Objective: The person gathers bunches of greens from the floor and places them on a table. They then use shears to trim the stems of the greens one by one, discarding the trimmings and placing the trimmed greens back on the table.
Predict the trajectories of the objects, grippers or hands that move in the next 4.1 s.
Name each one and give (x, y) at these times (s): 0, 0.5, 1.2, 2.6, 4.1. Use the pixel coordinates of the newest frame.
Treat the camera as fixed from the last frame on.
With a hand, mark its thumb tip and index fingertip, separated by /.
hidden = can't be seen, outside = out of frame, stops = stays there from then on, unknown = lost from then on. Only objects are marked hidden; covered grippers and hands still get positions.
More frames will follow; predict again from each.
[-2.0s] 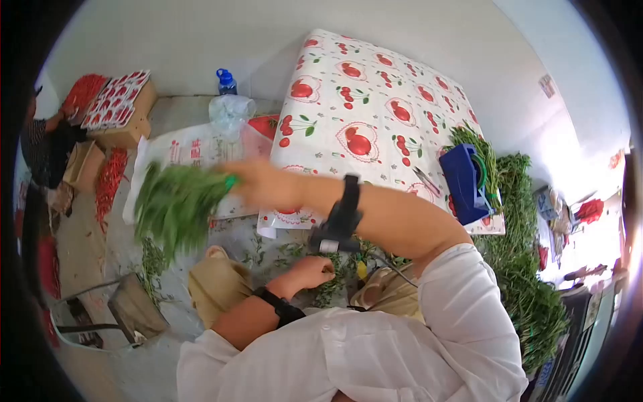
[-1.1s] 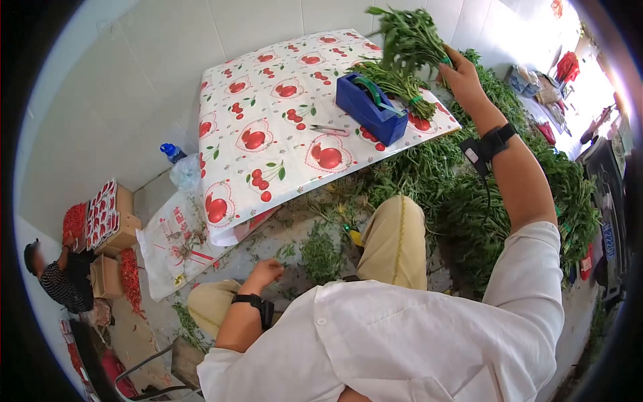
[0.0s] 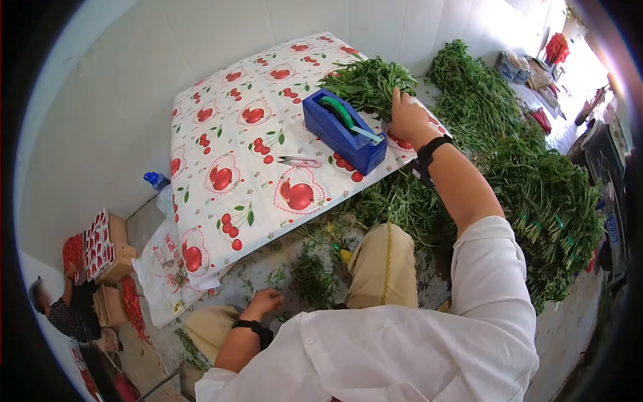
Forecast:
taped bunch of greens: (376, 82) (380, 81) (582, 141) (580, 188) hidden
taped bunch of greens: (350, 86) (357, 87) (571, 139) hidden hidden
left hand: (282, 297)/(280, 297) (282, 298)/(280, 297) (272, 297)/(273, 296) (261, 302)/(262, 301) (233, 242)/(234, 238)
right hand: (395, 118)/(399, 89) (402, 124)/(410, 91) (573, 155)/(595, 163) (584, 197)/(597, 185) (521, 182)/(523, 177)

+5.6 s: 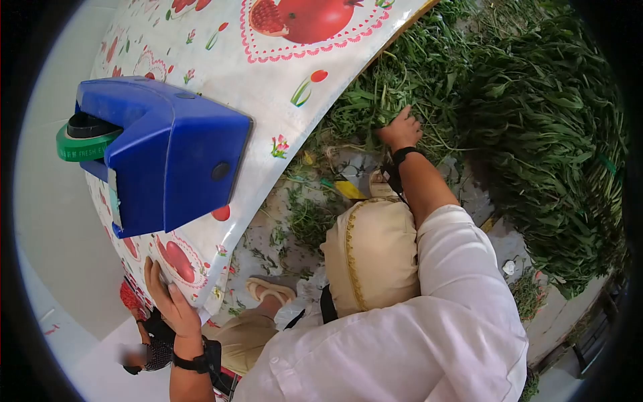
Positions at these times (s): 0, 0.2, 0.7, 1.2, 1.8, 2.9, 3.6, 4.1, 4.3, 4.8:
loose bunch of greens with roots: (402, 85) (402, 85) (400, 75) (395, 81) (450, 68) (616, 260) hidden hidden hidden (109, 145)
left hand: (170, 285)/(155, 264) (171, 285)/(155, 264) (170, 287)/(154, 266) (214, 322)/(172, 298) (198, 308)/(163, 295) (237, 343)/(225, 338) (224, 333)/(218, 321) (227, 338)/(221, 326) (227, 343)/(221, 330) (228, 344)/(222, 330)
right hand: (380, 130)/(411, 107) (382, 130)/(409, 102) (394, 124)/(410, 94) (398, 122)/(407, 100) (473, 121)/(476, 97) unknown

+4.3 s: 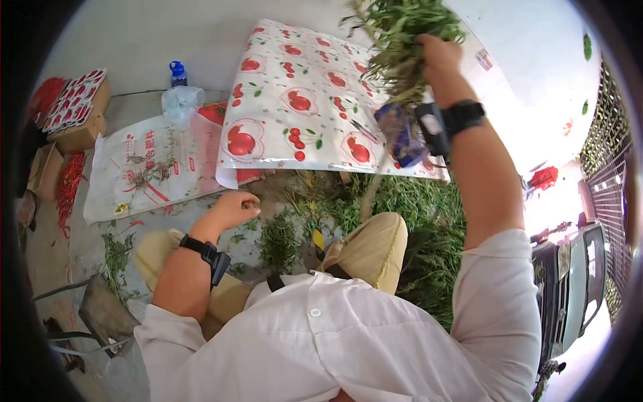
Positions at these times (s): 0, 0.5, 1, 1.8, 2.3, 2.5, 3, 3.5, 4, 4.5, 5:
loose bunch of greens with roots: (407, 42) (310, 71) (312, 70) (312, 70) (312, 70) (312, 70) (328, 67) (324, 69) (331, 76) (324, 78) (324, 78)
small pink shears: (364, 131) (364, 131) (364, 131) (364, 131) (369, 133) (355, 158) (368, 158) (367, 161) (379, 165) (409, 160) (433, 156)
left hand: (257, 213)/(255, 203) (250, 216)/(247, 205) (264, 225)/(263, 217) (330, 171)/(332, 158) (274, 165)/(287, 142) (323, 117)/(318, 91) (308, 94)/(309, 53) (292, 87)/(303, 56) (295, 92)/(312, 56) (317, 190)/(326, 165) (280, 216)/(275, 185)
right hand: (419, 35)/(425, 36) (317, 82)/(319, 81) (384, 158)/(385, 147) (375, 139)/(374, 126) (379, 140)/(371, 132) (370, 148)/(358, 148) (383, 156)/(373, 156) (382, 157)/(372, 160) (386, 157)/(381, 155) (424, 154)/(449, 152) (418, 154)/(447, 152)

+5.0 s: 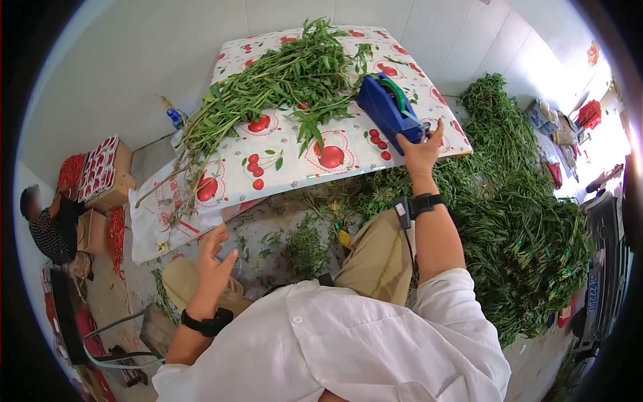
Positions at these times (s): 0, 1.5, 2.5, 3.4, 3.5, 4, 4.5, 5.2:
loose bunch of greens with roots: (276, 85) (294, 78) (320, 102) (305, 107) stops
small pink shears: (427, 132) (344, 183) (315, 209) (316, 208) (315, 207) (314, 207) stops
blue tape dispenser: (392, 111) (415, 93) stops
left hand: (234, 254)/(223, 228) (241, 111)/(240, 89) (273, 103)/(274, 93) (230, 92)/(227, 90) (226, 93)/(223, 91) (229, 82)/(225, 78) (209, 112)/(210, 97) (210, 108)/(202, 113)
right hand: (400, 137)/(442, 122) (332, 181)/(339, 152) (311, 214)/(304, 206) (312, 218)/(303, 213) (314, 217)/(303, 211) (313, 216)/(302, 209) (310, 219)/(300, 212) (307, 220)/(299, 215)

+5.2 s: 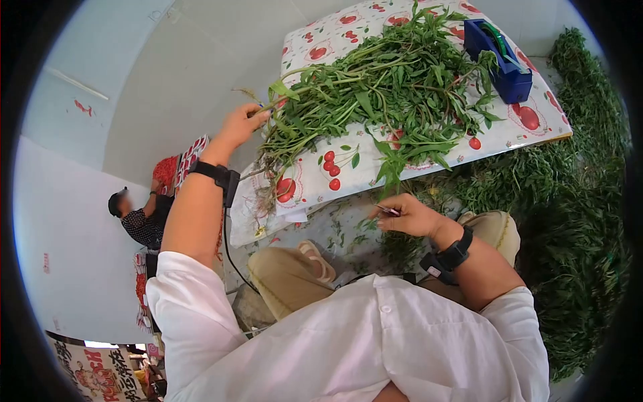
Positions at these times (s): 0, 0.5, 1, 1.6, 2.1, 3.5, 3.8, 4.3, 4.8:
small pink shears: (388, 210) (387, 212) (386, 214) (386, 218) (387, 177) hidden hidden outside (342, 132)
long branching leafy stem: (342, 76) (325, 34) outside (345, 82) (347, 101) (326, 99) stops
long leafy stem: hidden hidden hidden hidden hidden outside hidden outside (291, 141)
left hand: (269, 114)/(264, 118) (220, 69)/(221, 76) (182, 44)/(188, 50) (261, 126)/(256, 125) (299, 183)/(294, 176) (267, 151)/(265, 158) (272, 151)/(271, 156) (216, 158)/(201, 144) (263, 222)/(263, 212)
right hand: (380, 226)/(373, 220) (378, 229)/(372, 222) (379, 231)/(372, 224) (379, 235)/(373, 228) (376, 188)/(370, 192) outside unknown

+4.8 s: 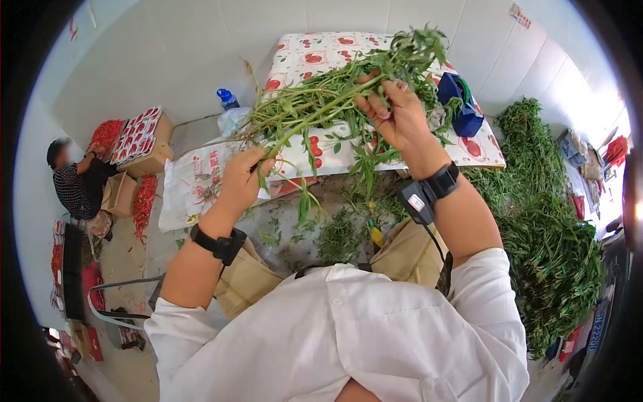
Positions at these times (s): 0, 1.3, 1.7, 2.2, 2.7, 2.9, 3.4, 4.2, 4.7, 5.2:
small pink shears: (390, 103) (404, 131) (364, 137) (377, 133) (367, 190) (400, 191) (362, 175) (342, 160) (344, 152) (341, 157)
long leafy stem: (347, 97) (333, 92) (328, 103) (340, 71) (340, 131) (332, 139) (325, 144) (313, 149) (314, 145) (311, 151)
left hand: (275, 165)/(273, 157) (267, 145)/(267, 138) (260, 136)/(261, 129) (279, 113)/(283, 106) (284, 177)/(285, 179) (276, 184)/(277, 184) (272, 188)/(272, 186) (265, 192)/(263, 185) (267, 198)/(266, 192) (254, 205)/(254, 196)
right hand: (385, 78)/(373, 79) (385, 130)/(382, 111) (356, 144)/(357, 133) (369, 137)/(370, 130) (363, 201)/(364, 194) (400, 176)/(388, 181) (362, 156)/(349, 166) (340, 149)/(333, 161) (342, 141)/(334, 151) (339, 144)/(331, 155)

